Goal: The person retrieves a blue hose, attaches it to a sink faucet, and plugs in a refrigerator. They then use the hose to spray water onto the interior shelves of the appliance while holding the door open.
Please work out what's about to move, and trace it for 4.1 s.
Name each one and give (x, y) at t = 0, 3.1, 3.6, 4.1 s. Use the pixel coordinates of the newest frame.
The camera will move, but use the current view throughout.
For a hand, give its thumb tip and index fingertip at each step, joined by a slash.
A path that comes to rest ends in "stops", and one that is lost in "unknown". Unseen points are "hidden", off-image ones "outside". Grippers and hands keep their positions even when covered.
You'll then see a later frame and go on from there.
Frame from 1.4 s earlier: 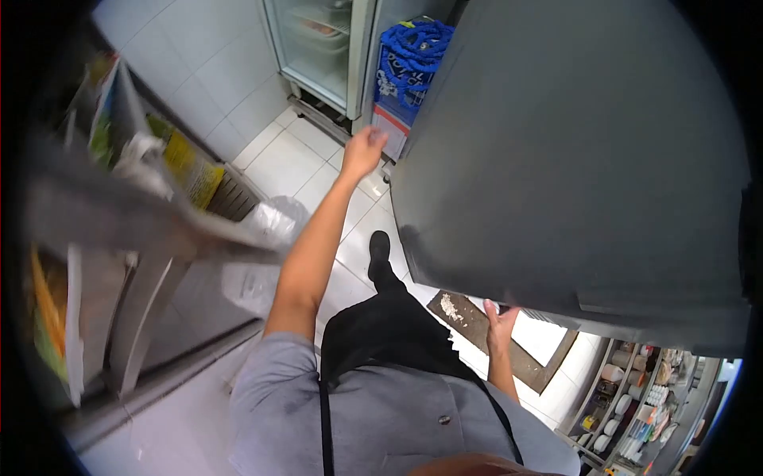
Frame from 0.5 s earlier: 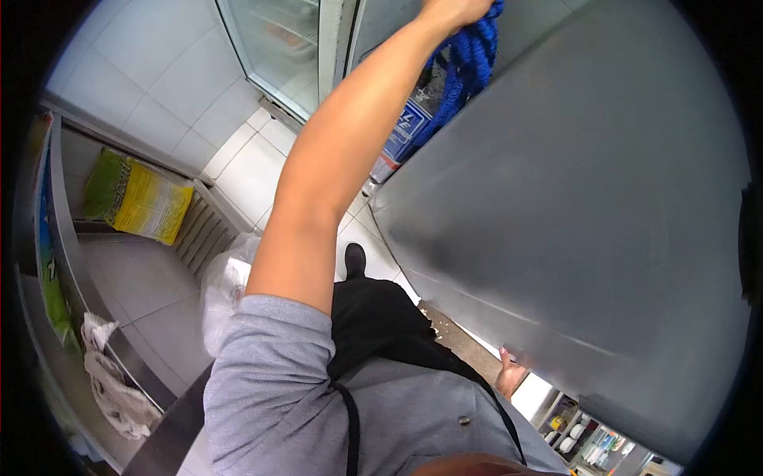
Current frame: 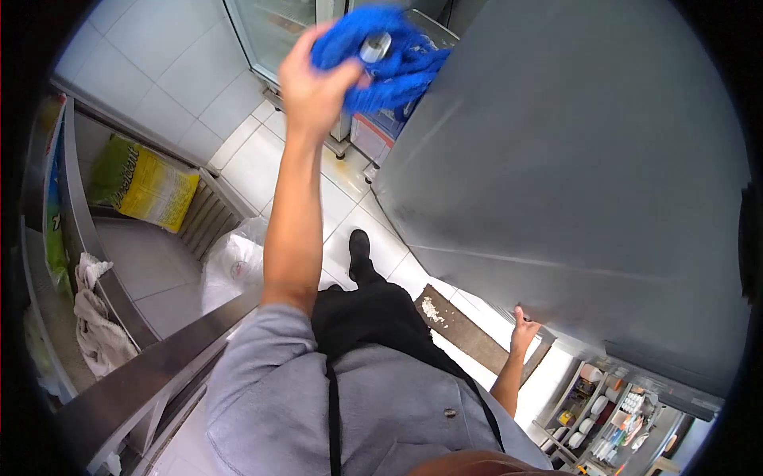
blue expandable hose: (381, 59) hidden outside (189, 54)

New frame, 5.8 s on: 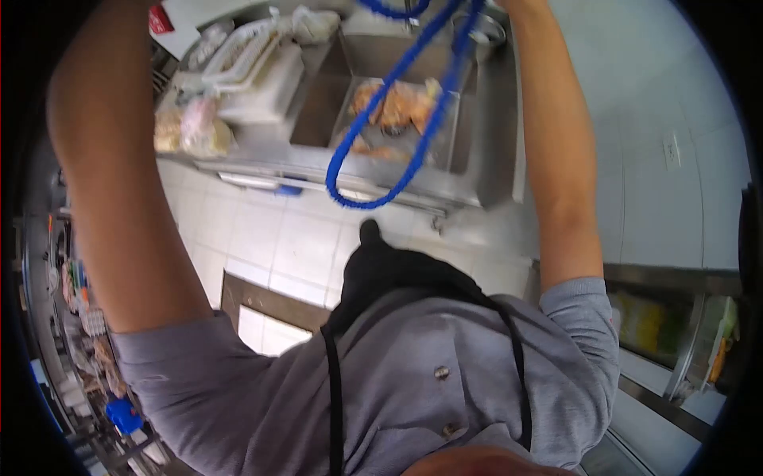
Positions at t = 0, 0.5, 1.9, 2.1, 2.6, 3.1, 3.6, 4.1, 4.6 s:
blue expandable hose: (465, 82) (336, 26) (375, 79) (380, 89) (402, 139) (394, 109) (366, 110) (370, 86) (364, 92)

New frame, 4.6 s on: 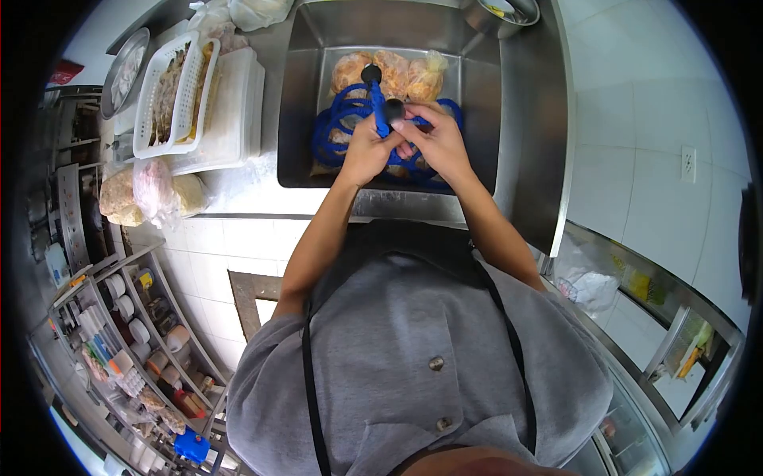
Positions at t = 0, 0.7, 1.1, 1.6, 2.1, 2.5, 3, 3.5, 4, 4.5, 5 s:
blue expandable hose: (376, 131) (382, 120) (385, 137) (372, 120) (374, 107) (391, 103) (389, 101) (391, 97) (386, 96) (392, 93) (381, 91)
left hand: (408, 132)/(411, 123) (385, 146)/(383, 131) (385, 109)/(378, 91) (370, 37)/(362, 43) outside outside outside stops
right hand: (396, 128)/(401, 113) (386, 100)/(388, 94) (382, 111)/(384, 89) (355, 46)/(366, 25) (368, 4)/outside outside outside outside outside outside outside

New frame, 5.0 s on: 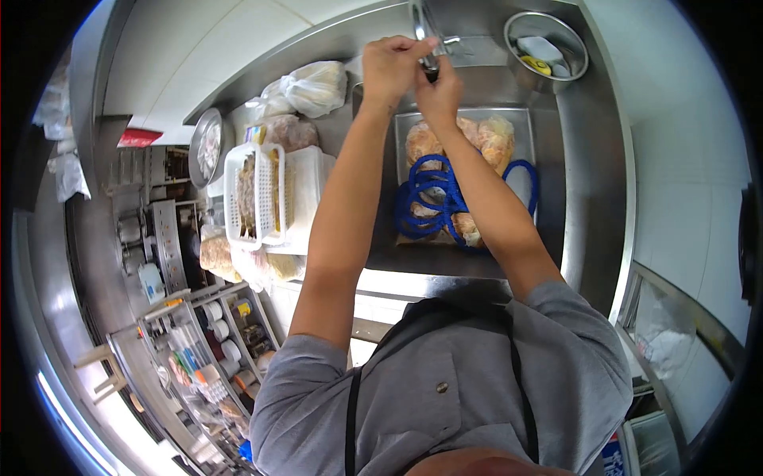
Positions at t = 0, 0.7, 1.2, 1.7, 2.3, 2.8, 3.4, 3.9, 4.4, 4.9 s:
blue expandable hose: (434, 196) (444, 191) (441, 191) (437, 192) (447, 191) (452, 193) (446, 191) (450, 198) (441, 198) (490, 355)
curved chrome faucet spout: (418, 17) (414, 12) (414, 16) outside (409, 13) (409, 29) stops
left hand: (435, 42)/(425, 53) (432, 45)/(422, 57) (434, 47)/(423, 59) outside (404, 5)/(392, 3) (396, 210)/(400, 211) (404, 240)/(400, 235) (448, 203)/(444, 201) (473, 264)/(481, 244) (491, 46)/(492, 48)
right hand: (409, 63)/(426, 66) (412, 72)/(416, 71) (405, 77)/(419, 79) (399, 59)/(411, 61) (391, 84)/(400, 68) (500, 183)/(503, 179) (465, 160)/(474, 162) (476, 161)/(480, 156) (494, 220)/(490, 216) (539, 462)/(540, 453)

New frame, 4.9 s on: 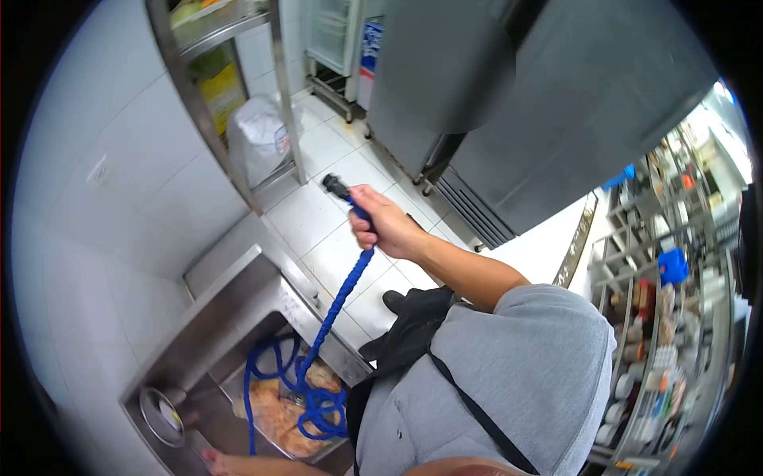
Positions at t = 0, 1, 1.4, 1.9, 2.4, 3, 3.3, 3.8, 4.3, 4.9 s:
blue expandable hose: (304, 381) (320, 394) (306, 390) (316, 395) (313, 381) (341, 251) (373, 182) (430, 189) (423, 172) (411, 189)
grey refrigerator door: (429, 77) (429, 77) (429, 77) (429, 77) (429, 77) (429, 77) (429, 77) (451, 68) (434, 64) (368, 52)
left hand: (195, 444)/(195, 441) (210, 431)/(209, 427) (334, 390)/(326, 382) (220, 443)/(205, 460) (293, 405)/(278, 399) (212, 314)/(225, 332) (304, 11)/(274, 3) (478, 21)/(464, 5) outside (390, 11)/outside
right hand: (353, 190)/(350, 199) (405, 175)/(402, 184) (403, 171)/(401, 179) (395, 170)/(392, 179) (410, 187)/(408, 192) (425, 152)/(422, 158) (453, 117)/(452, 121) (456, 126)/(455, 131) (446, 131)/(446, 136) (437, 123)/(434, 125)

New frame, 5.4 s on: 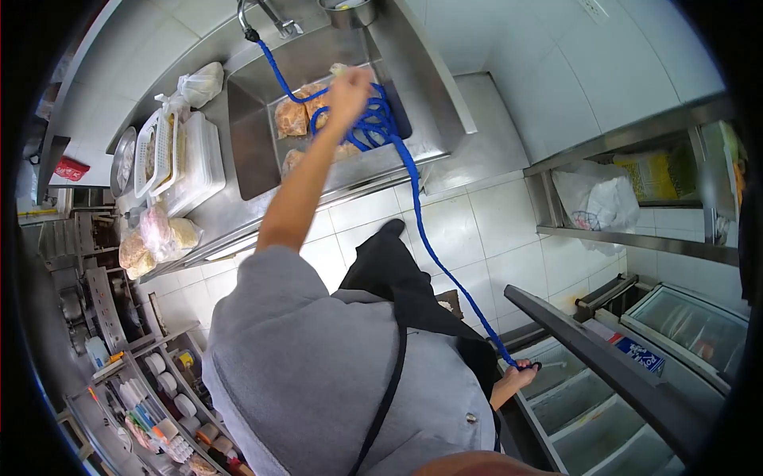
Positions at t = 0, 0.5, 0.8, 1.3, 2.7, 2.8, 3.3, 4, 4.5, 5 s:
blue expandable hose: (376, 129) (365, 127) (352, 118) (334, 104) (352, 110) (343, 104) (317, 87) (353, 149) (373, 197) hidden
left hand: (371, 76)/(374, 78) (311, 28)/(309, 32) (301, 22)/(302, 24) (305, 26)/(307, 27) (342, 104)/(345, 100) (360, 147)/(364, 131) (335, 76)/(346, 93) (378, 169)/(390, 165) (335, 312)/(336, 299) (349, 385)/(353, 375)
right hand: (538, 367)/(529, 364) (483, 277)/(474, 279) (452, 232)/(449, 239) (369, 133)/(378, 139) (372, 126)/(380, 127) (367, 99)/(377, 101) (303, 6)/(315, 6) (346, 311)/(362, 313) (250, 333)/(252, 322) (247, 363)/(247, 355)

